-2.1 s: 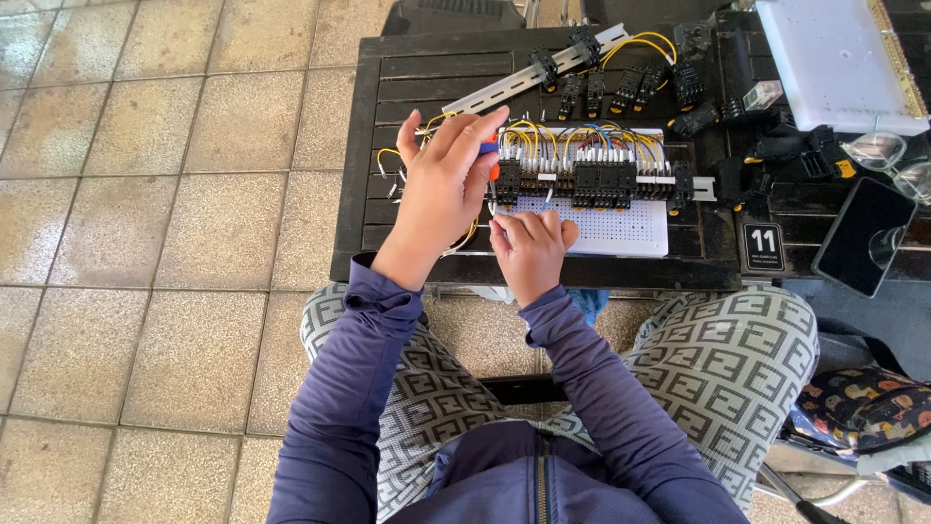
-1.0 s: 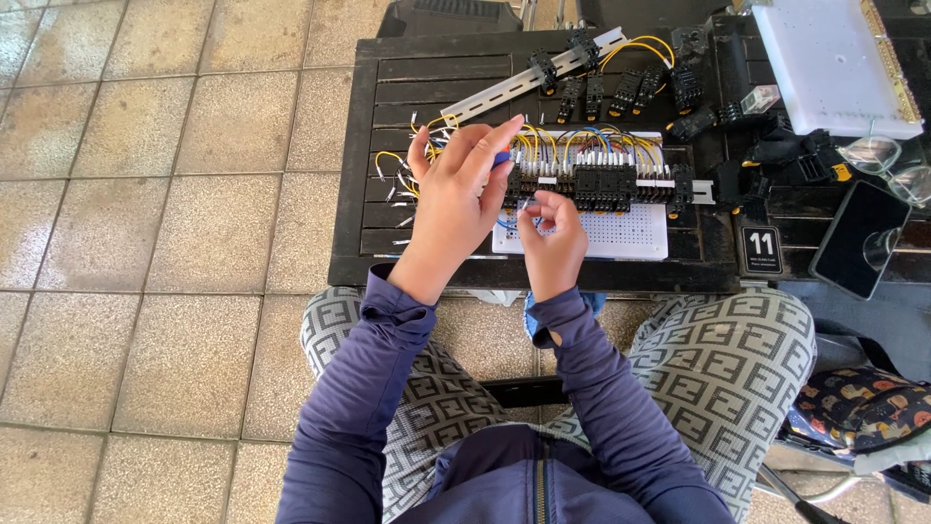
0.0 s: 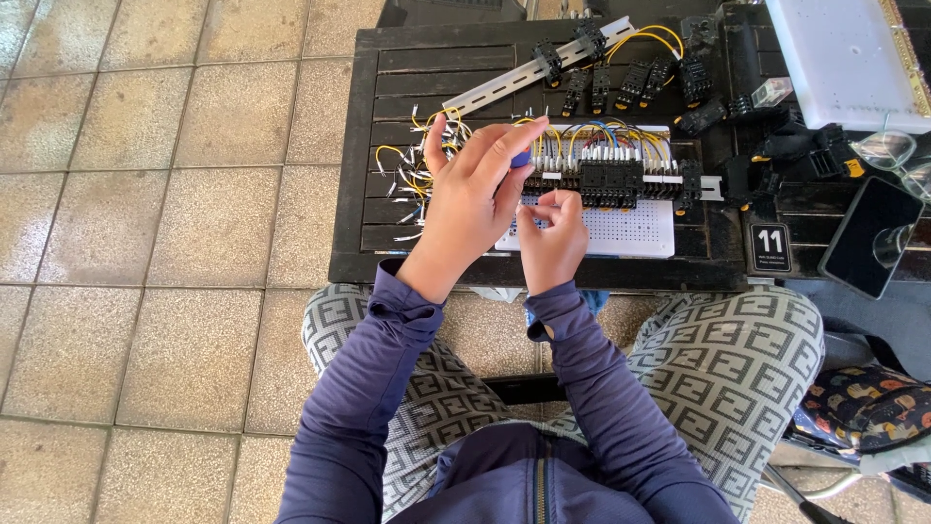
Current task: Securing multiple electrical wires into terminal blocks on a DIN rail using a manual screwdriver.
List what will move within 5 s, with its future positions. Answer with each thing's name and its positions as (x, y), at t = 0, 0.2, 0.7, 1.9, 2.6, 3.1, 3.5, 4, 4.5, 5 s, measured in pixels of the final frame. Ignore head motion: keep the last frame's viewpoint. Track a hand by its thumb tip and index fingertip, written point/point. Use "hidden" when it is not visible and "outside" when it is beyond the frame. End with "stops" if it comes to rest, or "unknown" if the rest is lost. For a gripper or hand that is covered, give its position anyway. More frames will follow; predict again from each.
blue and orange screwdriver: (521, 162) (524, 163) (515, 163) (531, 152) (535, 152) (535, 159) (548, 151) stops
left hand: (530, 161)/(544, 120) (532, 162)/(549, 121) (521, 167)/(536, 127) (534, 152)/(555, 113) (525, 153)/(557, 120) (558, 147)/(533, 140) (570, 140)/(545, 118) (550, 141)/(552, 91) (539, 142)/(547, 89) (544, 147)/(553, 91)
right hand: (524, 210)/(541, 204) (528, 210)/(545, 202) (524, 218)/(540, 211) (533, 206)/(552, 200) (537, 205)/(561, 199) (530, 203)/(560, 199) (537, 205)/(560, 197) (533, 201)/(548, 199) (528, 206)/(533, 203) (536, 205)/(539, 219)

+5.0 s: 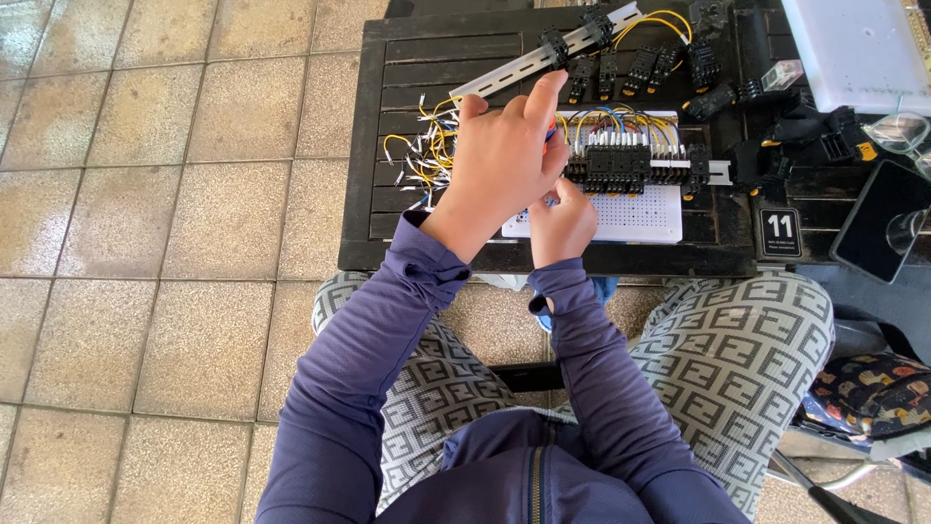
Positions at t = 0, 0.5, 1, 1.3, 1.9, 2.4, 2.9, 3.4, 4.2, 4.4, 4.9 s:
blue and orange screwdriver: (551, 134) (551, 132) (552, 131) (551, 130) (557, 123) (533, 113) (535, 115) (533, 121) (539, 127) stops
left hand: (549, 131)/(558, 74) (544, 130)/(557, 72) (546, 130)/(559, 71) (547, 131)/(559, 70) (557, 122)/(561, 65) (539, 114)/(541, 60) (543, 114)/(546, 58) (541, 123)/(542, 66) (535, 131)/(574, 70) (543, 124)/(581, 67) (548, 125)/(579, 70)
right hand: (542, 193)/(545, 207) (536, 193)/(541, 197) (540, 193)/(544, 205) (539, 193)/(545, 208) (540, 194)/(545, 209) (535, 190)/(536, 192) (536, 192)/(536, 193) (537, 189)/(535, 188) (535, 195)/(534, 196) (531, 194)/(541, 208) (541, 193)/(547, 210)

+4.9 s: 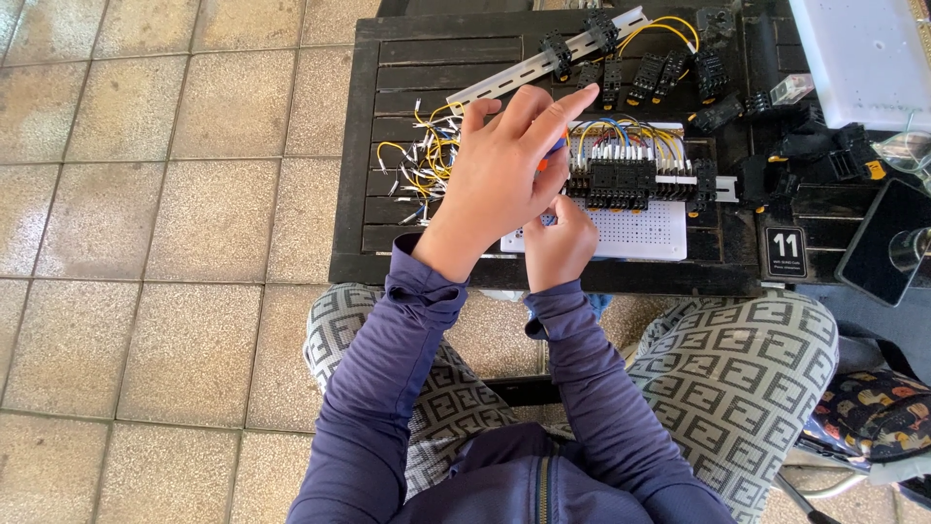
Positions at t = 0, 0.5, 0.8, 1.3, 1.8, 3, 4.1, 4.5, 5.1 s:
blue and orange screwdriver: (551, 153) (554, 155) (554, 156) (554, 155) (553, 149) (546, 127) (548, 121) (558, 129) (565, 113)
left hand: (553, 146)/(589, 91) (555, 146)/(593, 95) (555, 146)/(593, 95) (555, 149)/(591, 95) (552, 147)/(587, 87) (554, 129)/(581, 55) (565, 113)/(573, 44) (562, 134)/(596, 53) (568, 125)/(586, 76)
right hand: (541, 209)/(548, 228) (545, 207)/(557, 234) (543, 206)/(554, 233) (539, 208)/(552, 231) (544, 210)/(549, 228) (548, 195)/(560, 202) (541, 188)/(560, 182) (545, 184)/(564, 171) (547, 191)/(562, 169)

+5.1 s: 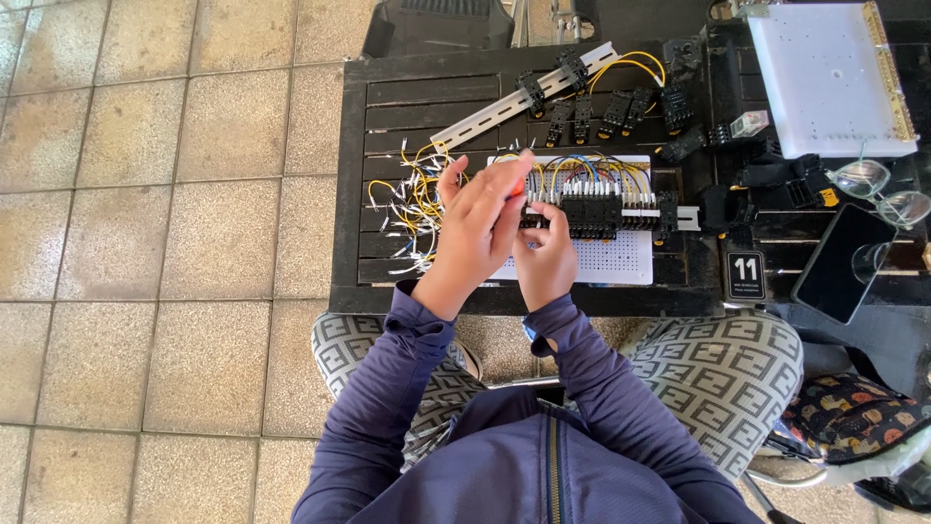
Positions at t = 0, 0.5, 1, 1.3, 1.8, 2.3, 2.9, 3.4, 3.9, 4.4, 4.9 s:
blue and orange screwdriver: (518, 188) (521, 193) (514, 203) (515, 193) (514, 196) (513, 188) (513, 177) hidden hidden hidden (443, 220)
yellow wire with white ferrules: hidden hidden hidden hidden hidden hidden hidden hidden (453, 235) (483, 222) (495, 252)
left hand: (522, 194)/(532, 161) (519, 196)/(542, 162) (529, 199)/(537, 166) (513, 195)/(534, 155) (513, 198)/(531, 152) (521, 190)/(535, 151) (522, 179)/(541, 144) (574, 487)/(640, 458) (555, 499)/(637, 462) (503, 489)/(603, 447) (457, 221)/(444, 205)
right hand: (520, 228)/(533, 208) (520, 223)/(532, 207) (514, 232)/(532, 211) (516, 233)/(531, 208) (517, 237)/(534, 209) (524, 272)/(564, 216) (528, 251)/(561, 208) (460, 275)/(453, 264) (450, 241)/(443, 245) (495, 229)/(495, 228) (505, 258)/(499, 264)

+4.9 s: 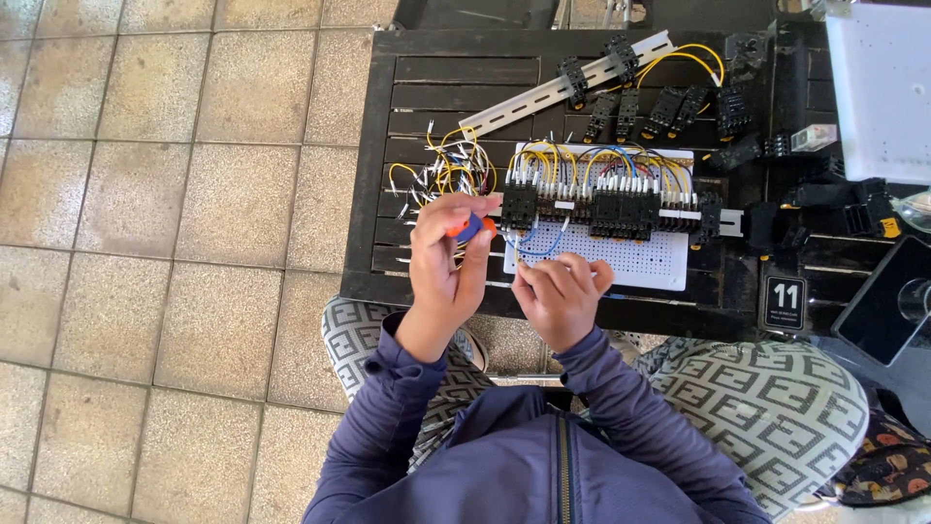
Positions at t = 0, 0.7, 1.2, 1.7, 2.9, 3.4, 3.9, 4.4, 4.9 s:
blue and orange screwdriver: (468, 229) hidden hidden (531, 222) (534, 209) (526, 210) (517, 216) stops
left hand: (483, 230)/(471, 213) (526, 230)/(546, 217) (554, 216)/(551, 190) (542, 211)/(560, 159) (532, 216)/(559, 153) (530, 205)/(547, 155) (540, 223)/(539, 175) (518, 218)/(526, 183) (533, 220)/(535, 181)

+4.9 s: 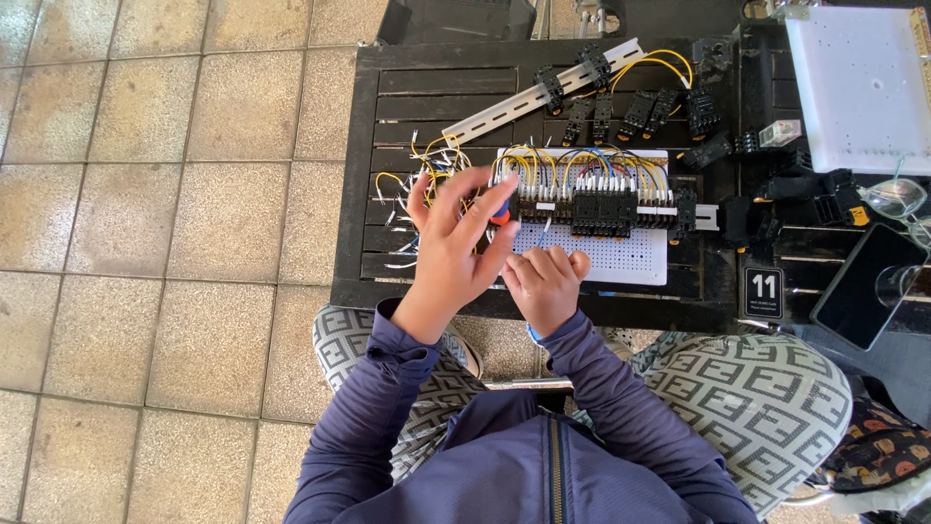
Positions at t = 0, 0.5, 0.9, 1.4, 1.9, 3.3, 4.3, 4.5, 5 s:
blue and orange screwdriver: (500, 214) (504, 212) (497, 209) (492, 208) (510, 216) (552, 206) (550, 218) (553, 212) (561, 197)
yellow wire with white ferrules: (503, 254) (504, 254) (502, 253) (503, 253) (527, 266) (536, 265) (530, 266) (529, 266) hidden
left hand: (514, 218)/(513, 180) (503, 215)/(518, 190) (491, 212)/(507, 184) (499, 212)/(505, 185) (513, 220)/(525, 194) (555, 208)/(567, 186) (572, 204)/(578, 167) (568, 193)/(559, 178) (558, 202)/(581, 144)
right hand: (512, 256)/(511, 260) (510, 255)/(508, 256) (510, 257)/(508, 258) (508, 257)/(509, 257) (550, 265)/(542, 251) (547, 233)/(551, 232) (549, 235)/(550, 238) stops

